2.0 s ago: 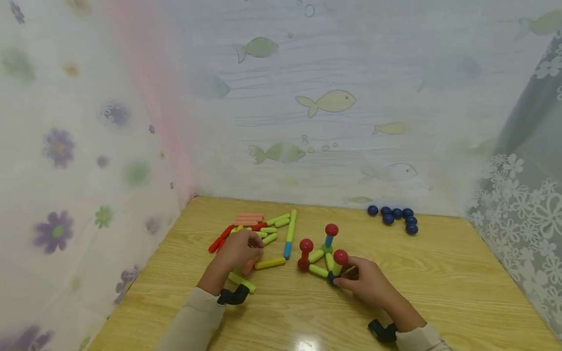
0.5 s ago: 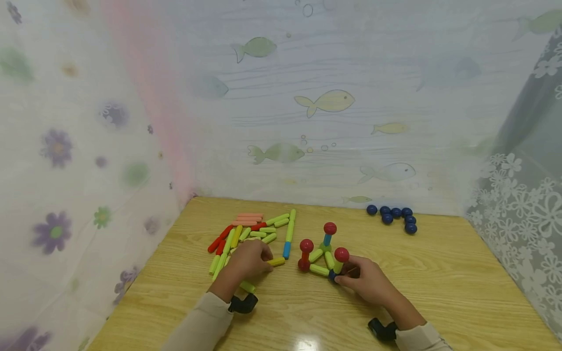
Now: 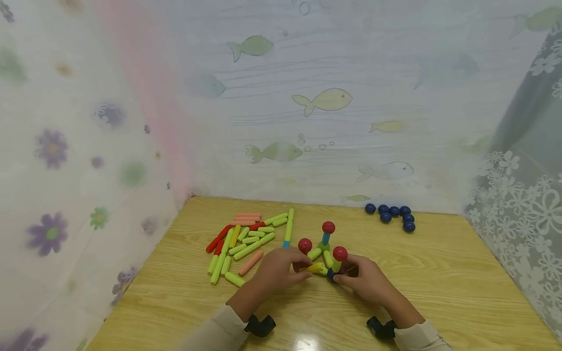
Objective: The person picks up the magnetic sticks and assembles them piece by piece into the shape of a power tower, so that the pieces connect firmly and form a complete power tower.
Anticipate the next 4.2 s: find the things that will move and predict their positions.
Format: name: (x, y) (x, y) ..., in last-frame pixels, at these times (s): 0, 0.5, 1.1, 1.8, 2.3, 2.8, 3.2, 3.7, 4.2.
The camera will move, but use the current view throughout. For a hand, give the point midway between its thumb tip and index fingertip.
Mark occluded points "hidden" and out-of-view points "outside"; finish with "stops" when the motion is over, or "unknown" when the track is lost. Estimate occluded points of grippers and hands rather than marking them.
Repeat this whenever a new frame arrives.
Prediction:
long yellow magnetic stick: (313, 268) (323, 262) (323, 259) (311, 258) (319, 248) stops
long yellow magnetic stick: (234, 236) (234, 236) (234, 236) (234, 236) (234, 236) (234, 236) (236, 231) (246, 225) (299, 242)
left hand: (309, 271) (318, 264) (318, 260) (318, 283) (311, 271) (289, 252) (236, 234) (242, 230) (292, 248)
right hand: (332, 273) (331, 273) (331, 272) (324, 279) (342, 279) (338, 274) stops

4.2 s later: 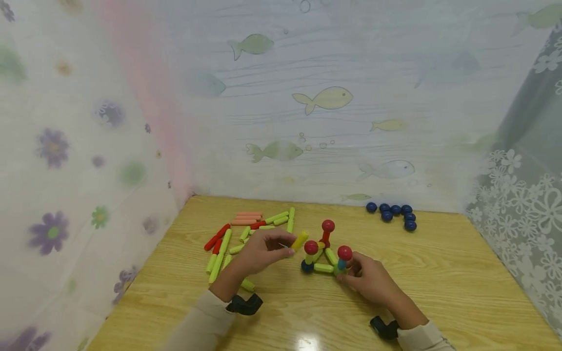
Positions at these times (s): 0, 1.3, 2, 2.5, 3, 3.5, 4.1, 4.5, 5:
long yellow magnetic stick: (320, 248) (320, 245) (320, 243) (323, 239) (333, 244) stops
long yellow magnetic stick: (299, 241) (327, 262) (325, 256) (312, 250) (319, 242) stops
long lime-green magnetic stick: (222, 251) (222, 251) (222, 251) (222, 251) (222, 251) (222, 251) (223, 244) (224, 240) (225, 235)
left hand: (293, 247) (320, 262) (317, 264) (323, 276) (314, 268) (305, 262) (239, 242) (221, 245) (225, 244)
right hand: (339, 273) (339, 273) (332, 266) (325, 273) (342, 264) (339, 269) stops

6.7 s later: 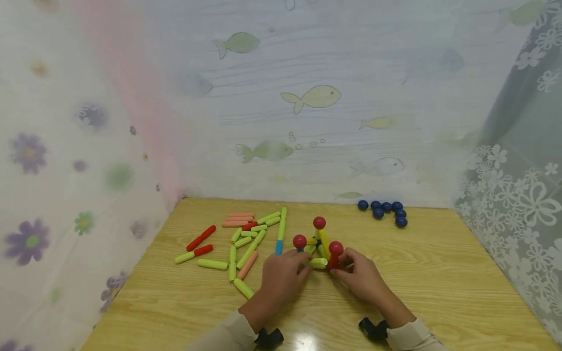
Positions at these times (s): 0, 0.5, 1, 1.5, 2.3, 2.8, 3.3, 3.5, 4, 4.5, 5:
short lime-green magnetic stick: (243, 241) (243, 241) (243, 241) (243, 241) (243, 241) (257, 235) (273, 229) (280, 226) (319, 239) stops
left hand: (311, 262) (311, 257) (311, 255) (300, 258) (297, 255) (248, 235) (251, 233) (280, 227) (318, 242) (319, 241) (310, 238)

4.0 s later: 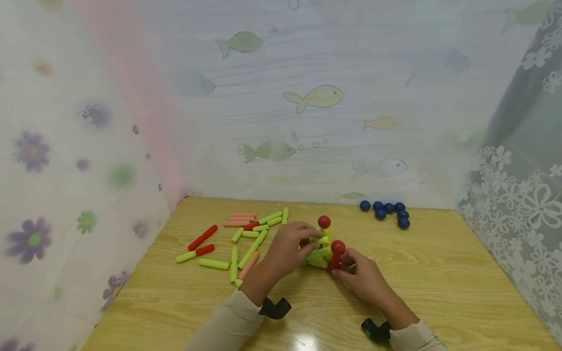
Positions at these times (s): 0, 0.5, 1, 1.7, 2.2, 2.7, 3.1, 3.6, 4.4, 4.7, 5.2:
short lime-green magnetic stick: (321, 240) (323, 244) (320, 243) (309, 240) (307, 233) (307, 233) (307, 233) (307, 233) (306, 230) (306, 230) (310, 234)
short lime-green magnetic stick: (237, 235) (237, 235) (237, 235) (237, 235) (237, 235) (237, 233) (248, 218) (314, 239) (316, 246) (315, 246) (308, 247)
left hand: (319, 242) (320, 242) (312, 238) (311, 254) (272, 236) (235, 234) (248, 220) (311, 241) (310, 245) (307, 243) (303, 244)
right hand: (332, 267) (332, 266) (332, 266) (332, 271) (331, 265) (332, 265) (333, 265) (333, 265) (333, 268) (332, 268) (323, 276)

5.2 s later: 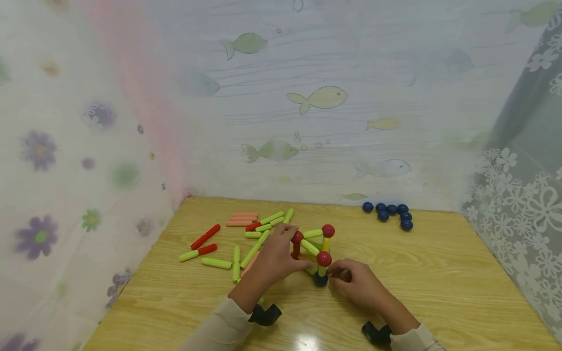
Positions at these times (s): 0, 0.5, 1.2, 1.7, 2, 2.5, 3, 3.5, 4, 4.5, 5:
long yellow magnetic stick: (326, 245) (329, 259) (318, 258) stops
short lime-green magnetic stick: (313, 234) (322, 239) (328, 237) stops
short lime-green magnetic stick: (310, 248) (311, 249) (312, 235) (312, 235) (311, 235) (314, 233) (313, 233) (314, 233) (313, 234) stops
short lime-green magnetic stick: (253, 235) (253, 235) (253, 234) (253, 233) (287, 225) (317, 245) (321, 250) stops
left hand: (305, 244) (309, 244) (257, 230) (255, 231) (285, 227) (313, 246) (317, 250) (316, 249) (308, 248) (264, 233) (257, 242)
right hand: (325, 276) (337, 263) (332, 270) stops

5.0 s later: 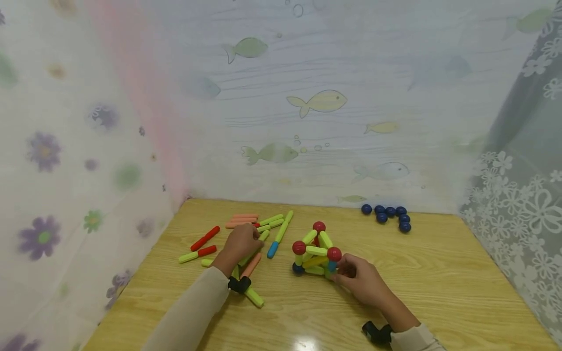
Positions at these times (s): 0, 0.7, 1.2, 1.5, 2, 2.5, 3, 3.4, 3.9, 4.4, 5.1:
short lime-green magnetic stick: (326, 240) (326, 240) (326, 240) (326, 240) (326, 240) (327, 240) (326, 241) (327, 243) (327, 245) (327, 248) (331, 256)
short lime-green magnetic stick: (309, 237) (309, 237) (309, 237) (311, 236) (311, 236) (311, 237) (311, 238) (312, 238) (313, 238) (314, 238) (326, 241)
short lime-green magnetic stick: (263, 236) (275, 218) (275, 223) (301, 235) (301, 237) (299, 238) (299, 237) (299, 238) (300, 240) (298, 234) (311, 227)
dark blue magnetic ball: (405, 227) (405, 227) (405, 227) (405, 227) (405, 227) (405, 227) (384, 214) (305, 225) (301, 228) (298, 222) (311, 214)
left hand: (257, 243) (269, 225) (272, 228) (299, 239) (299, 242) (299, 243) (299, 243) (299, 243) (300, 243) (290, 237) (262, 240)
right hand: (330, 273) (330, 273) (330, 272) (330, 273) (336, 268) (400, 223) (378, 214) (307, 225) (309, 224) (327, 233) (339, 247)

